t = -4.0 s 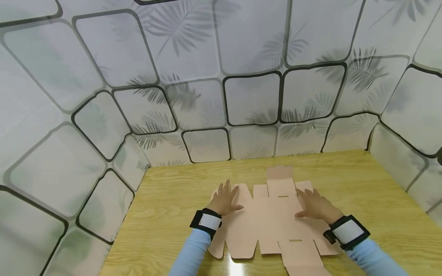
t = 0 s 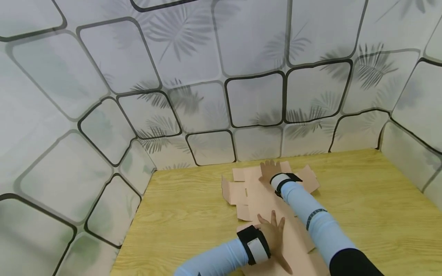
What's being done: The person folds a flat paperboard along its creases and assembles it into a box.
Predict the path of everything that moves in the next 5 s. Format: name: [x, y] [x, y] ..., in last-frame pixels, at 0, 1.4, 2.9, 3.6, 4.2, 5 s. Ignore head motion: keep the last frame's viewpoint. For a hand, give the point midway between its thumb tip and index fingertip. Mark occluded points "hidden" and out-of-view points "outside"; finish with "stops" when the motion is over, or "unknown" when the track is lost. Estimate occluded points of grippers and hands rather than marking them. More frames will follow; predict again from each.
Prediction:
right hand: [260, 171] [272, 161] [270, 164] [269, 164] [273, 163] [273, 164]

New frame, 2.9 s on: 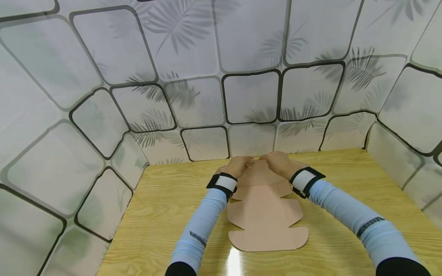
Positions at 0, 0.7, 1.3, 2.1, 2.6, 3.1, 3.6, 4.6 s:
left hand: [251, 162] [248, 163] [233, 175] [245, 194] [260, 201] [258, 201] [251, 188] [233, 167]

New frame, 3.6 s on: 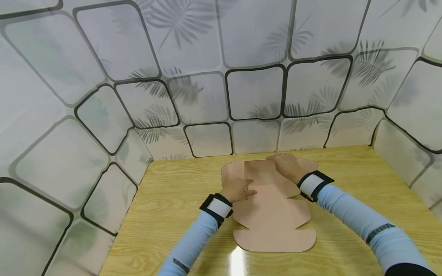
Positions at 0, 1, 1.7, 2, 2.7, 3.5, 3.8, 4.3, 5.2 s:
left hand: [254, 185] [236, 164] [249, 177] [250, 177] [245, 175] [247, 183] [248, 187] [247, 186] [243, 168]
right hand: [271, 160] [271, 159] [275, 170] [274, 174] [273, 174] [275, 183] [273, 180] [274, 182] [267, 165]

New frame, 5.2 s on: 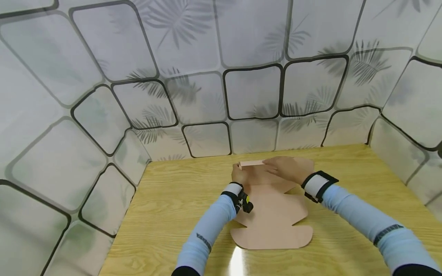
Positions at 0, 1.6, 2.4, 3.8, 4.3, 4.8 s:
right hand: [266, 165] [280, 166] [273, 191] [300, 146] [287, 166] [276, 169]

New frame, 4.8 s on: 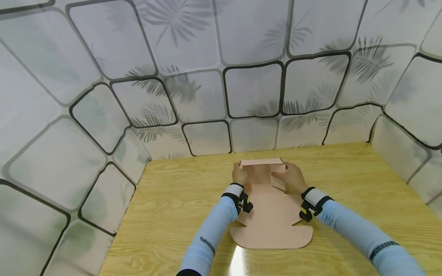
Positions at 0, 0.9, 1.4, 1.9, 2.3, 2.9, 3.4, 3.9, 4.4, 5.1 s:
pink paperboard box: [267, 200] [265, 200] [266, 199] [266, 201] [266, 201] [266, 201] [266, 201] [265, 201] [262, 200] [265, 190]
right hand: [276, 167] [279, 164] [274, 165] [280, 163] [281, 168] [279, 169] [263, 175] [259, 172] [271, 163] [297, 189]

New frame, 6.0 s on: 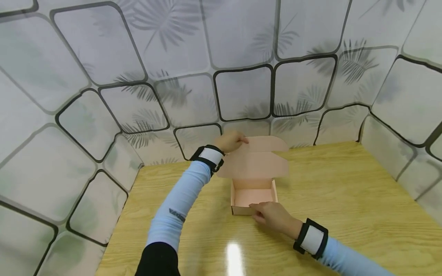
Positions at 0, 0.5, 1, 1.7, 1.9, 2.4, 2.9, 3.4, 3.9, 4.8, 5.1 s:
pink paperboard box: [254, 178] [255, 180] [253, 179] [252, 175] [252, 177] [254, 187] [255, 196] [255, 198] [253, 200] [256, 199] [258, 199]
left hand: [245, 142] [245, 143] [203, 145] [225, 159] [228, 160] [233, 173] [235, 198] [233, 193] [251, 187] [235, 193] [237, 195]
right hand: [252, 208] [279, 157] [274, 160] [270, 154] [267, 157] [268, 171] [274, 195] [269, 186] [250, 189] [274, 187] [274, 189]

